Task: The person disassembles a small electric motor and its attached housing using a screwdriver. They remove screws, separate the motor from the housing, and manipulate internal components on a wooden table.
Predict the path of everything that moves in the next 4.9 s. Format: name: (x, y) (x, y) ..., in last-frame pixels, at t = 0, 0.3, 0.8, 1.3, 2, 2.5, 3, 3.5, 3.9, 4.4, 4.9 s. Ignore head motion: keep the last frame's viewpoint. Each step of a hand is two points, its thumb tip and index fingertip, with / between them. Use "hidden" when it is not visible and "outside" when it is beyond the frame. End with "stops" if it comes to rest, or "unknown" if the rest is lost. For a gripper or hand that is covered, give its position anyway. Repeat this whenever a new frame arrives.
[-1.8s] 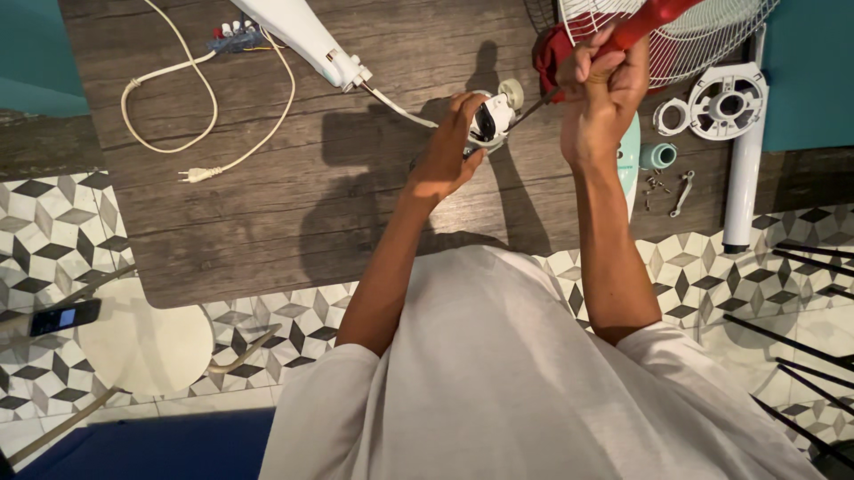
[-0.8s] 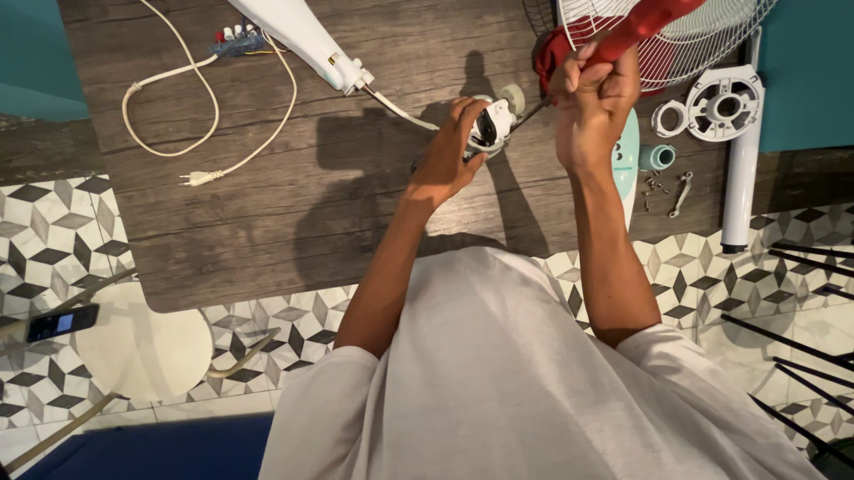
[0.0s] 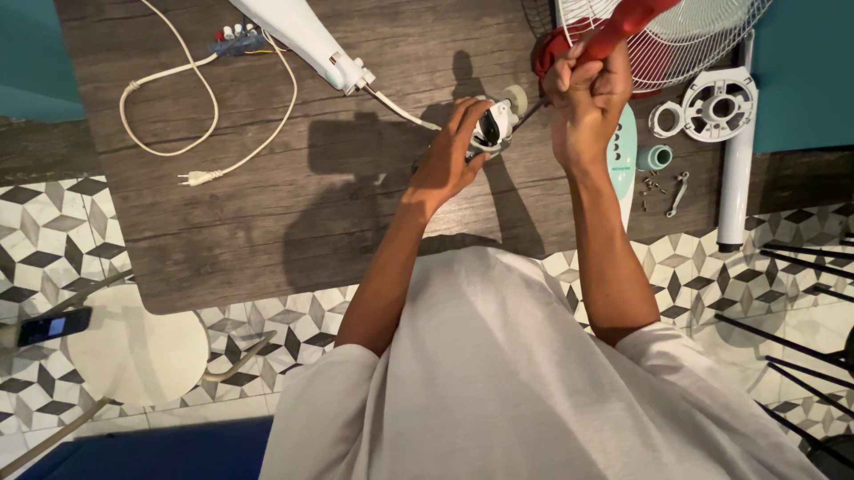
red-handled screwdriver: (591, 52) (583, 47) (596, 57) (598, 52) (587, 51) (584, 50) (563, 51) (545, 56) (539, 52) (547, 78) (549, 96)
gray metal fan motor: (488, 143) (488, 142) (477, 135) (472, 135) (476, 136) (474, 139) (472, 139) (477, 136) (475, 136) (484, 134) (490, 138)
white plastic gearbox: (496, 121) (497, 122) (483, 112) (477, 110) (482, 113) (481, 121) (480, 121) (483, 120) (482, 120) (487, 121) (496, 123)
left hand: (489, 157)/(489, 102) (490, 159)/(492, 105) (481, 151)/(474, 96) (477, 147)/(464, 90) (482, 151)/(473, 96) (490, 140)/(469, 102) (486, 141)/(467, 102) (488, 142)/(479, 97) (488, 142)/(480, 103) (497, 142)/(485, 102) (502, 146)/(491, 103)
right hand: (590, 57)/(577, 58) (582, 52)/(567, 52) (578, 65)/(581, 60) (593, 58)/(584, 53) (584, 59)/(570, 54) (582, 60)/(570, 49) (563, 66)/(550, 49) (529, 82)/(562, 34) (523, 66)/(525, 39) (541, 91)/(540, 38) (544, 118)/(541, 50)

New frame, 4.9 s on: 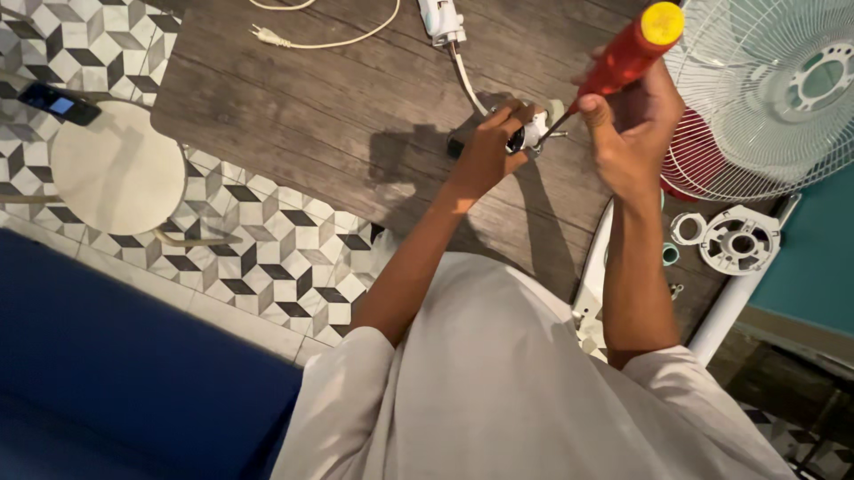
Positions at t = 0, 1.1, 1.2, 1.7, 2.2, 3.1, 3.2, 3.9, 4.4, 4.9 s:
red-handled screwdriver: (594, 88) (643, 93) (639, 90) (627, 66) (630, 76) (625, 55) (621, 59) (620, 44) (635, 34) (646, 45)
gray metal fan motor: (520, 140) (529, 138) (528, 138) (525, 130) (519, 124) (518, 115) (518, 114) (521, 121) stops
white plastic gearbox: (532, 129) (539, 131) (541, 131) (536, 125) (528, 127) (526, 120) (526, 119) (533, 108) stops
left hand: (527, 154)/(538, 107) (531, 157)/(548, 108) (531, 155)/(548, 110) (527, 151)/(545, 106) (521, 155)/(537, 104) (521, 144)/(533, 96) (520, 143)/(535, 95) (527, 137)/(545, 83) (525, 137)/(542, 82) (520, 135)/(536, 82)
right hand: (581, 96)/(606, 49) (595, 112)/(602, 110) (580, 117)/(594, 114) (576, 112)/(578, 105) (579, 114)/(569, 113) (556, 104)/(570, 107) (562, 111)/(574, 110) (571, 88)/(585, 83) (575, 72)/(589, 63) (610, 78)/(615, 54)

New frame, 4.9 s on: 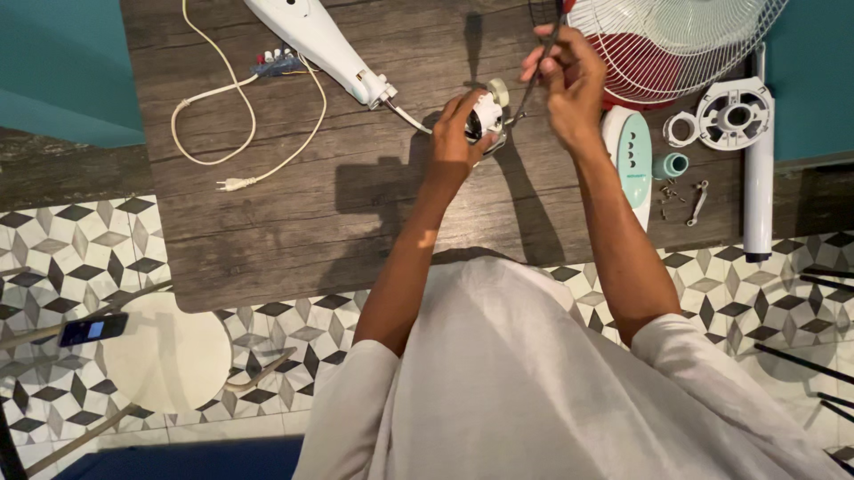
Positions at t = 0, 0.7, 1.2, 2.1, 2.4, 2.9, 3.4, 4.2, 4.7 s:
red-handled screwdriver: (556, 27) (551, 82) (555, 100) (524, 155) stops
gray metal fan motor: (486, 133) (476, 130) (482, 132) (489, 128) (497, 126) (526, 126) (531, 153) (523, 188) (530, 184)
white plastic gearbox: (486, 112) (482, 114) (489, 117) (493, 113) (500, 112) (539, 123) (546, 155) (542, 205) (546, 202)
left hand: (493, 139)/(481, 91) (493, 141)/(482, 93) (496, 146)/(485, 98) (498, 137)/(487, 94) (504, 136)/(494, 93) (535, 145)/(536, 107) (529, 186)/(547, 149) (534, 218)/(544, 204) (614, 244)/(617, 225)
right hand: (542, 56)/(534, 37) (495, 130)/(526, 123) (512, 135)/(534, 136) (532, 180)/(532, 179) (543, 182)/(542, 178) (625, 196)/(630, 191) (639, 219)/(643, 203) (615, 255)/(618, 240) (653, 238)/(654, 226)

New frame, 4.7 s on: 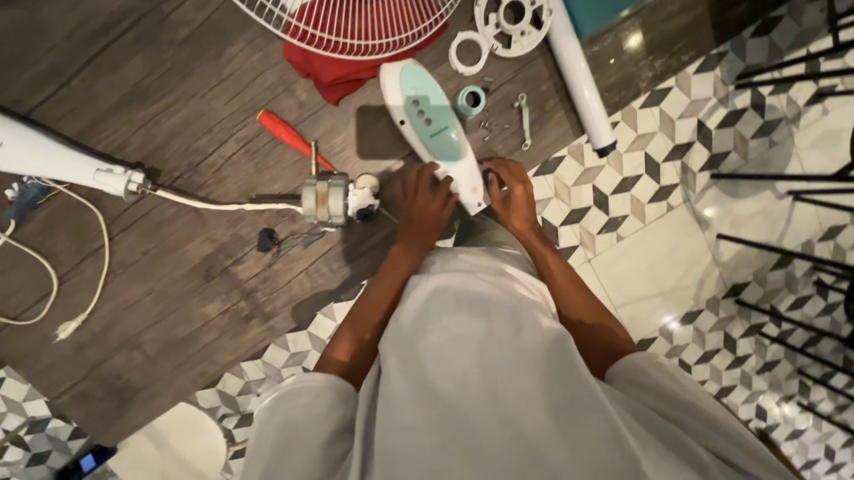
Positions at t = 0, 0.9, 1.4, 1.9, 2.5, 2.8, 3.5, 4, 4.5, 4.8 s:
white and teal control panel cover: (431, 131) (430, 108) (422, 110) (420, 107) (425, 108) (422, 105) (422, 105) (422, 105) (417, 112) (415, 119)
small metal link arm: (524, 121) (524, 121) (524, 121) (524, 121) (524, 121) (524, 121) (524, 121) (529, 103) (521, 104) (519, 103)
left hand: (457, 200)/(449, 180) (478, 143)/(475, 131) (475, 113)/(463, 85) (465, 102)/(452, 73) (480, 147)/(477, 133) (480, 145)/(472, 127) (475, 141)/(471, 125) (470, 135)/(467, 125) (479, 134)/(485, 115) (483, 148)/(469, 133)
right hand: (492, 175)/(487, 163) (501, 117)/(502, 111) (505, 115)/(504, 106) (501, 120)/(497, 110) (495, 129)/(490, 118) (493, 132)/(492, 120) (513, 121)/(513, 108) (520, 130)/(521, 109) (523, 130)/(525, 110) (527, 127)/(529, 109)

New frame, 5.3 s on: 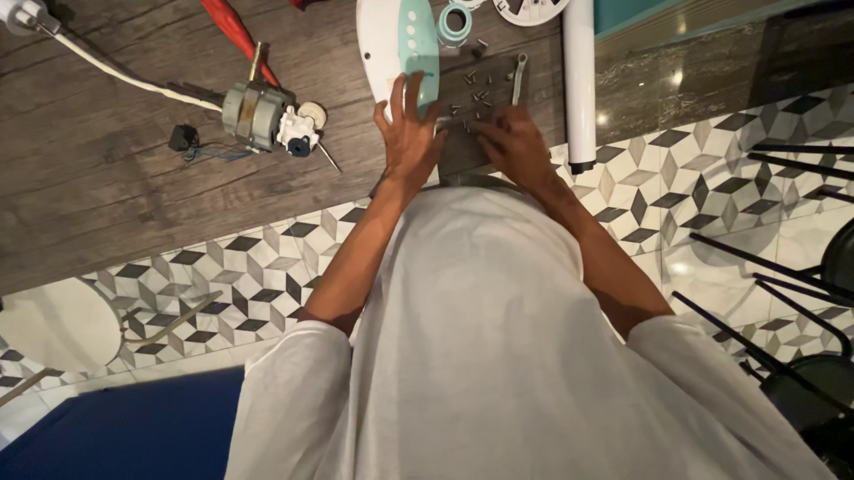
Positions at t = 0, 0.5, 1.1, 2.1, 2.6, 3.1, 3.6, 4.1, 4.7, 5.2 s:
red-handled screwdriver: (270, 77) (270, 77) (270, 77) (270, 77) (270, 77) (270, 77) (270, 77) (270, 77) (272, 64) (317, 50)
gray metal fan motor: (254, 113) (254, 113) (254, 113) (211, 123) (189, 117) (190, 107) stops
white plastic gearbox: (299, 131) (299, 131) (299, 131) (299, 131) (293, 132) (339, 148) (276, 155) (216, 171) (185, 154) (193, 152)
left hand: (444, 134)/(443, 106) (441, 131)/(431, 96) (452, 144)/(460, 128) (246, 143)/(221, 117) (229, 148)/(203, 108) (226, 149)/(199, 106) (204, 189)/(178, 126) (162, 190)/(130, 154) (168, 187)/(116, 126) (176, 189)/(130, 129)
right hand: (483, 141)/(479, 126) (483, 137)/(486, 126) (491, 130)/(497, 127) (312, 173)/(307, 135) (262, 155)/(265, 120) (302, 172)/(319, 141) (236, 184)/(250, 127) (197, 197)/(185, 134) (281, 150)/(280, 137) (310, 109)/(311, 104)

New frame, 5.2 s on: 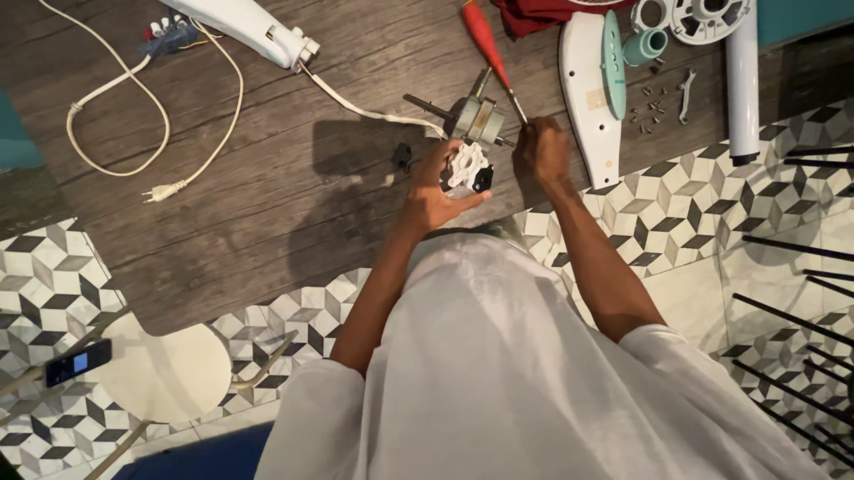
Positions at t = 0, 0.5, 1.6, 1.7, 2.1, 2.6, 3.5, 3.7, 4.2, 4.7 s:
red-handled screwdriver: (504, 83) (547, 93) (624, 115) (624, 115) (618, 119) (623, 121) (620, 128) (617, 127) (645, 120) (635, 125)
white plastic gearbox: (467, 168) (460, 164) (438, 162) (440, 163) (442, 166) (447, 166) (448, 165) (446, 165) (452, 170) (453, 174)
left hand: (487, 197)/(459, 142) (471, 173)/(455, 142) (440, 166)/(434, 142) (445, 168)/(437, 144) (453, 171)/(442, 148) (458, 172)/(443, 148) (464, 172)/(447, 147) (465, 169)/(446, 147) (468, 172)/(458, 153) (468, 175)/(462, 160)
right hand: (531, 128)/(530, 124) (553, 145)/(543, 139) (562, 137)/(558, 132) (563, 137)/(558, 133) (560, 138)/(555, 135) (563, 140)/(559, 137) (554, 144)/(552, 139) (551, 143)/(550, 138) (578, 134)/(576, 128) (568, 139)/(568, 133)

